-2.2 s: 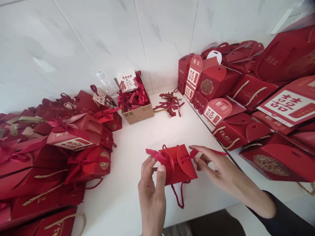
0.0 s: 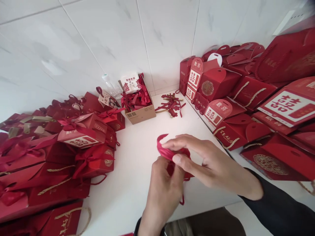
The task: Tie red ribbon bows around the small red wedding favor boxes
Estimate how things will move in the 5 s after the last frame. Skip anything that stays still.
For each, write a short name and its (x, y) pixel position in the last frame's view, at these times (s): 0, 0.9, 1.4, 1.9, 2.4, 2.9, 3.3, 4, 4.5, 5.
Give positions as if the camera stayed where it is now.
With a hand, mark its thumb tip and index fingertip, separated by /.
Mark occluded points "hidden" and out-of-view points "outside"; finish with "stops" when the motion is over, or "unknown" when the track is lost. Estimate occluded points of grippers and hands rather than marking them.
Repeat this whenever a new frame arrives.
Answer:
small bright red favor box with red cord handles: (178, 165) (180, 163) (182, 164) (179, 163) (179, 163) (179, 163) (179, 163) (179, 163) (180, 164) (186, 174)
red satin ribbon: (170, 153) (166, 156) (176, 154) (178, 159) (178, 160) (177, 161) (177, 161) (177, 161) (179, 159) (183, 165)
left hand: (187, 155)/(189, 165) (176, 155)/(179, 152) (172, 156)/(173, 153) (162, 168)/(163, 170) (150, 165)/(157, 161) (141, 164)/(142, 156) (158, 168)/(158, 157) (160, 158)/(159, 153) (169, 154)/(161, 143) (175, 164)/(176, 162)
right hand: (176, 156)/(165, 146) (180, 150)/(171, 148) (179, 150)/(179, 154) (202, 144)/(202, 147) (195, 154)/(192, 155) (196, 155)/(195, 154) (196, 155)/(193, 157) (197, 153)/(187, 149) (195, 156)/(189, 156) (190, 160)/(181, 152)

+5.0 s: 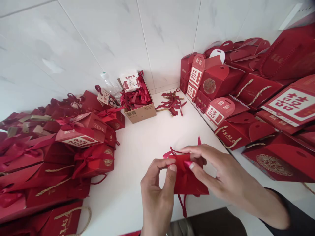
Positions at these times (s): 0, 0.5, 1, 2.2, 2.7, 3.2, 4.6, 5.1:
small bright red favor box with red cord handles: (187, 176) (188, 176) (186, 177) (180, 174) (180, 176) (178, 178) (181, 176) (178, 175)
red satin ribbon: (183, 167) (181, 165) (178, 161) (177, 162) (174, 162) (173, 166) (175, 169) (174, 172)
left hand: (175, 165)/(176, 163) (175, 166)/(173, 174) (178, 167)/(176, 165) (174, 165)/(178, 157) (172, 160)/(175, 169) (170, 158)/(175, 158) (166, 172)/(173, 168) (165, 178)/(169, 177)
right hand: (191, 161)/(181, 153) (191, 163)/(183, 159) (195, 161)/(191, 164) (184, 160)/(180, 165) (181, 161)/(170, 154) (178, 164)/(174, 167) (177, 163)/(169, 161) (180, 161)/(179, 167)

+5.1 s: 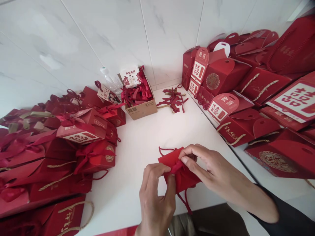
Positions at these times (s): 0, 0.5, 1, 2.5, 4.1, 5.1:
left hand: (167, 174)/(171, 173) (172, 172)/(172, 168) (163, 171)/(165, 188) (156, 169)/(157, 169) (139, 185)/(138, 184) (165, 176)/(168, 183)
right hand: (182, 157)/(181, 163) (183, 157)/(179, 158) (185, 156)/(181, 156) (190, 152)/(190, 155) (203, 149)/(201, 148) (188, 155)/(188, 160)

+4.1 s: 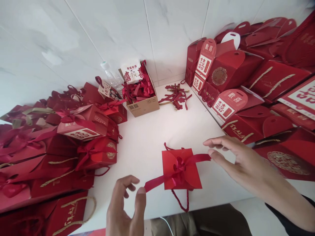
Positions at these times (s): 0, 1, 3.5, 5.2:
small bright red favor box with red cord handles: (182, 170) (182, 170) (150, 154) (122, 125)
red satin ribbon: (179, 168) (178, 170) (148, 148) (120, 116)
left hand: (140, 184)/(139, 182) (167, 175)/(170, 182) (142, 175)/(136, 166) unknown
right hand: (207, 149)/(205, 147) (191, 154)/(191, 159) (167, 146)/(169, 134) outside

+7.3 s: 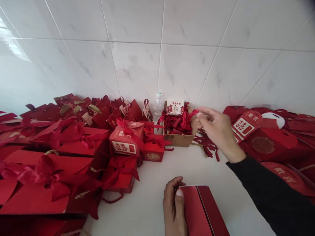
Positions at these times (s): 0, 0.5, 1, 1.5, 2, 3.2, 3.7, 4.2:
red favor box with white double-happiness label: (202, 211) (201, 216) (192, 210) (203, 215) (215, 225) (218, 227) (220, 231) (221, 228)
red satin ribbon: (189, 118) (212, 176) (231, 197) (239, 189) (246, 200) (251, 204) (245, 202) (243, 200)
left hand: (176, 187)/(180, 180) (183, 189)/(179, 181) (175, 203)/(169, 198) (190, 208)/(182, 191) outside/(215, 214) (225, 224)/(226, 225) (219, 225)/(223, 223) (220, 220)/(225, 228)
right hand: (198, 113)/(196, 109) (244, 203)/(244, 193) (235, 181)/(236, 182) (238, 212)/(231, 217) (234, 230)/(226, 235) (246, 234)/outside (239, 224)/(226, 216) (235, 221)/(225, 221)

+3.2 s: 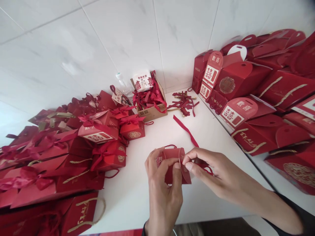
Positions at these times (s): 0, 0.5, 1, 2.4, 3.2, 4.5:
red favor box with white double-happiness label: (173, 167) (174, 168) (175, 166) (169, 171) (169, 169) (174, 167)
red satin ribbon: (194, 143) (192, 143) (191, 142) (173, 159) (162, 170) (172, 165)
left hand: (176, 163)/(181, 163) (173, 165)/(178, 163) (174, 161)/(179, 165) (159, 172)/(152, 165) (129, 181)/(129, 185) (147, 164)/(153, 159)
right hand: (186, 163)/(184, 169) (184, 159)/(180, 158) (183, 159)/(180, 161) (164, 163)/(166, 171) (190, 168)/(184, 149) (188, 170)/(189, 147)

